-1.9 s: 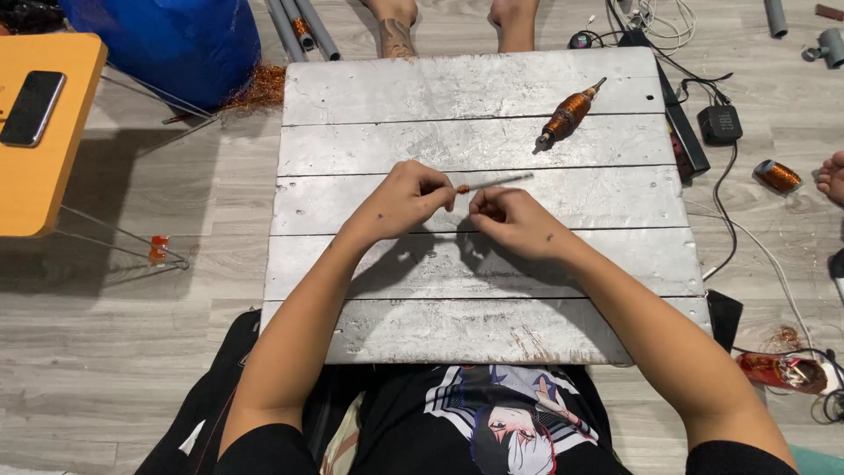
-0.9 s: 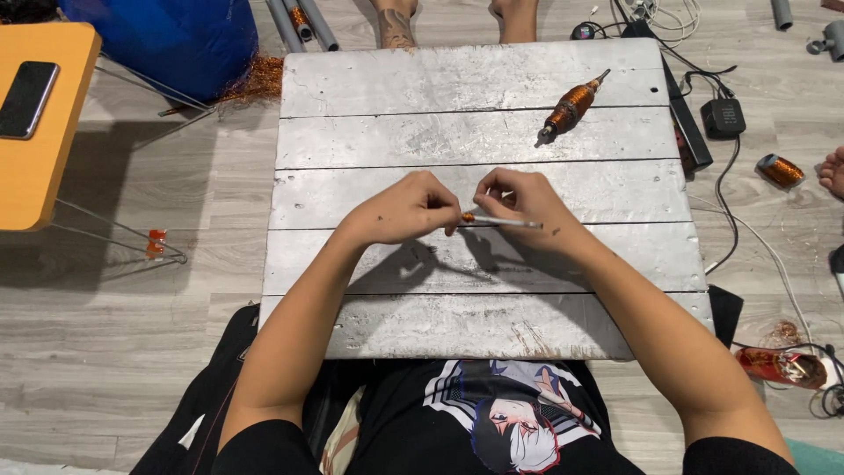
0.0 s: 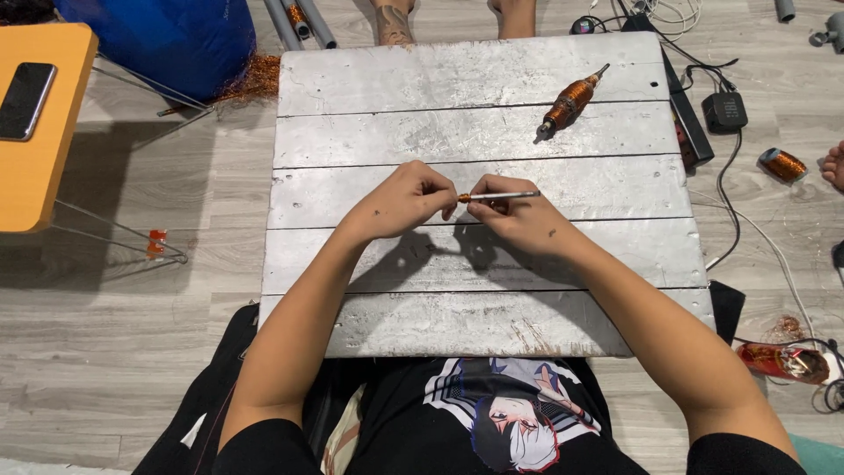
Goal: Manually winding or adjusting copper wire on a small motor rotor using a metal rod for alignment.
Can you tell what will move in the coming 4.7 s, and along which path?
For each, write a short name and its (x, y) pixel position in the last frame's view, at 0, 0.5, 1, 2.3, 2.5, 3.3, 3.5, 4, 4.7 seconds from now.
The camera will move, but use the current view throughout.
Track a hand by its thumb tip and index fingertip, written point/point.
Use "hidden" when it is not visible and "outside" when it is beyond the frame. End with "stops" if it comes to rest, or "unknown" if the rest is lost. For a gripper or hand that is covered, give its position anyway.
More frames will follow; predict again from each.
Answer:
thin metal rod wound with copper wire: (479, 197) (485, 219) (469, 195) (470, 198) (475, 180) (459, 137) (427, 118) (377, 102) (323, 87)
left hand: (449, 198)/(446, 223) (460, 215)/(447, 241) (450, 196)/(438, 227) (450, 201)/(446, 224) (458, 185)/(449, 209) (453, 142)/(433, 186) (426, 126)/(417, 176) (373, 104)/(384, 150) (310, 83)/(333, 129)
right hand: (474, 212)/(471, 217) (476, 204)/(475, 206) (479, 212)/(476, 210) (485, 202)/(479, 199) (482, 205)/(478, 201) (491, 188)/(493, 185) (497, 189)/(497, 185) (513, 179)/(504, 154) (512, 171)/(490, 172)

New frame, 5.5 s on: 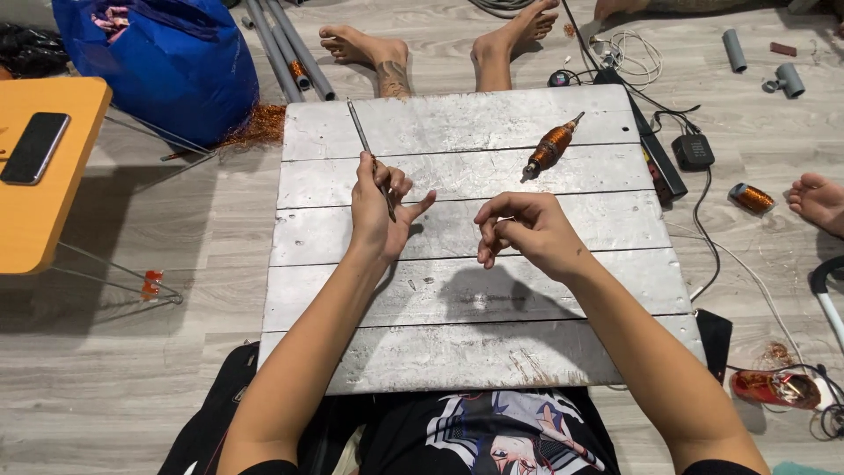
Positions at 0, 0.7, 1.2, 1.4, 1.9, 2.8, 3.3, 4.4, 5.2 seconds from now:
thin metal rod wound with copper wire: (368, 152) (368, 144) (372, 144) (369, 145) (382, 145) (383, 145) (388, 147) stops
left hand: (359, 154)/(377, 181) (360, 144)/(369, 180) (364, 145)/(370, 182) (362, 146)/(368, 183) (374, 147)/(378, 182) (375, 146)/(378, 182) (381, 148)/(382, 184) (385, 151)/(385, 186) (387, 152)/(385, 186)
right hand: (500, 230)/(477, 222) (548, 218)/(525, 155) (574, 159)/(548, 184) (575, 184)/(547, 133) (572, 147)/(576, 173) (576, 144)/(568, 174) (559, 178)/(555, 123) (575, 147)/(571, 169) (574, 150)/(561, 167)

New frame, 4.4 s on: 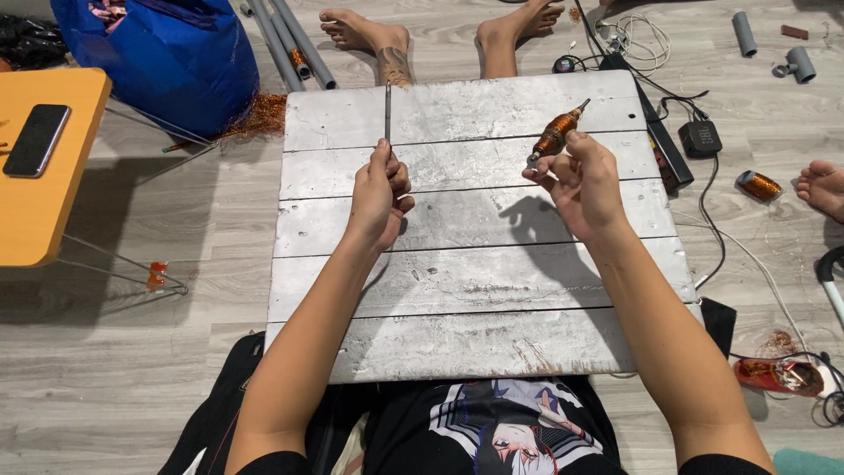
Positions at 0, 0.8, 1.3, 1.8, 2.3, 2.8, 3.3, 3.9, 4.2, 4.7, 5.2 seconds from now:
thin metal rod wound with copper wire: (388, 136) (389, 138) (390, 140) (394, 141) (390, 141) (362, 127) (349, 120) (410, 145) (368, 122) (347, 119) (335, 117)
left hand: (381, 139)/(381, 174) (382, 140)/(381, 175) (383, 142)/(382, 178) (387, 144)/(386, 178) (384, 144)/(383, 178) (354, 130)/(368, 163) (340, 124)/(348, 161) (405, 148)/(409, 201) (362, 127)/(369, 170) (341, 123)/(342, 166) (333, 118)/(338, 172)
right hand: (575, 132)/(571, 155) (574, 134)/(561, 153) (592, 150)/(563, 132) (585, 133)/(584, 170) (573, 165)/(557, 116) (599, 182)/(607, 152) (689, 306)/(677, 289) (722, 354)/(700, 363) (787, 382)/(762, 383) (729, 384)/(710, 393) (705, 408)/(689, 408)

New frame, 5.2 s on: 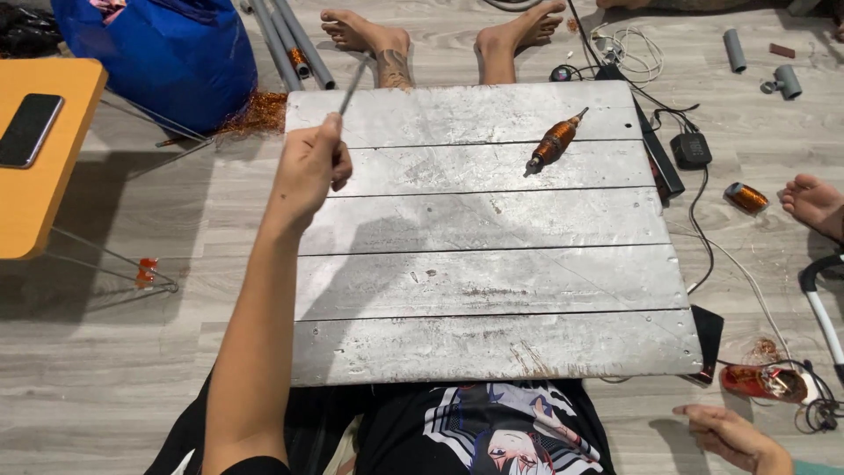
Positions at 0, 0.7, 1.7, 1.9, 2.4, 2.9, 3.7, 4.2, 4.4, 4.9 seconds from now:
thin metal rod wound with copper wire: (340, 113) (483, 193) (475, 237) (480, 255) (467, 204) (471, 207) (469, 227) (469, 205) (473, 224) (469, 224)
left hand: (338, 115)/(340, 169) (478, 197)/(445, 224) (467, 243)/(436, 255) (463, 253)/(437, 266) (447, 212)/(441, 229) (453, 215)/(448, 223) (457, 229)/(447, 247) (449, 213)/(448, 235) (457, 227)/(453, 245) (455, 230)/(448, 253)
right hand: (692, 416)/(677, 415) (786, 377)/(783, 354) (474, 229)/(474, 232) (480, 228)/(479, 231) (477, 235)/(475, 232) (474, 238)/(468, 234) (480, 232)/(479, 233) (475, 231)/(472, 234) (479, 230)/(473, 230) (481, 235)/(482, 236)

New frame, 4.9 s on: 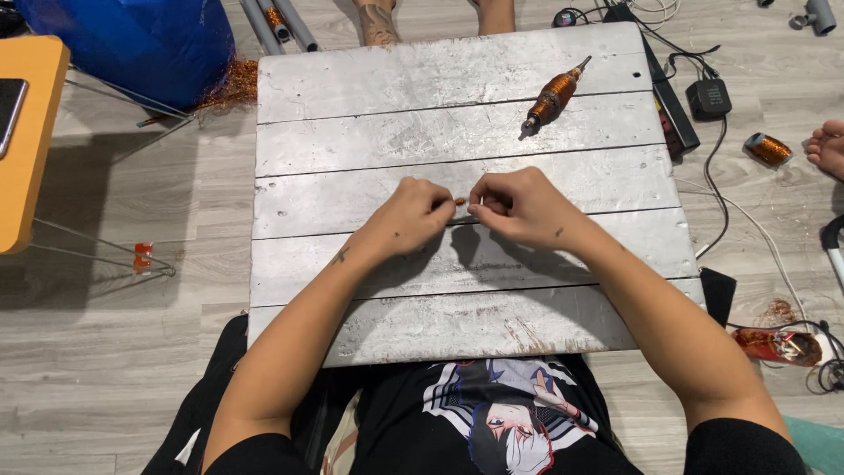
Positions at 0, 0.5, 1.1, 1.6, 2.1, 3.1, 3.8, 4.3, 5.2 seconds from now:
thin metal rod wound with copper wire: (464, 201) (473, 200) (468, 216) (461, 183) (463, 228) (434, 201) (448, 218) (433, 164) (442, 185)
left hand: (450, 208)/(443, 232) (451, 208)/(446, 232) (452, 219)/(445, 245) (441, 192)/(432, 215) (442, 229)/(432, 251) (418, 207)/(414, 231) (432, 221)/(430, 244) (417, 178)/(417, 200) (421, 195)/(425, 215)
right hand: (476, 212)/(478, 213) (474, 209)/(471, 211) (480, 218)/(482, 219) (476, 207)/(475, 208) (468, 188)/(465, 190) (450, 202)/(445, 205) (457, 198)/(459, 197) (448, 203)/(445, 200) (460, 233)/(464, 235)

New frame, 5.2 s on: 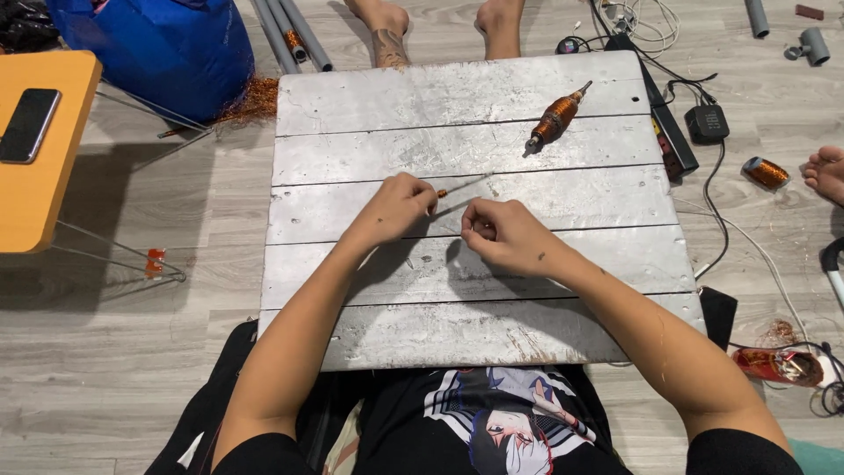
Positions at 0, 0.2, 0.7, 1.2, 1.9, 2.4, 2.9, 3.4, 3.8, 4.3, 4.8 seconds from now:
thin metal rod wound with copper wire: (450, 190) (450, 188) (470, 237) (461, 189) (460, 195) (461, 185) (474, 240) (453, 169) (474, 214) (477, 229) (467, 187)
left hand: (429, 199)/(433, 219) (431, 198)/(426, 219) (448, 237)/(443, 259) (440, 196)/(439, 218) (444, 203)/(446, 228) (439, 192)/(436, 215) (452, 238)/(445, 261) (436, 181)/(426, 203) (459, 216)/(440, 239) (461, 229)/(450, 251) (452, 193)/(447, 213)
right hand: (467, 236)/(470, 238) (460, 234)/(464, 239) (480, 203)/(479, 202) (472, 221)/(469, 221) (470, 215)/(475, 215) (474, 210)/(478, 212) (479, 196)/(482, 195) (473, 218)/(477, 216) (479, 199)/(480, 197) (485, 198)/(488, 195) (482, 209)/(489, 208)

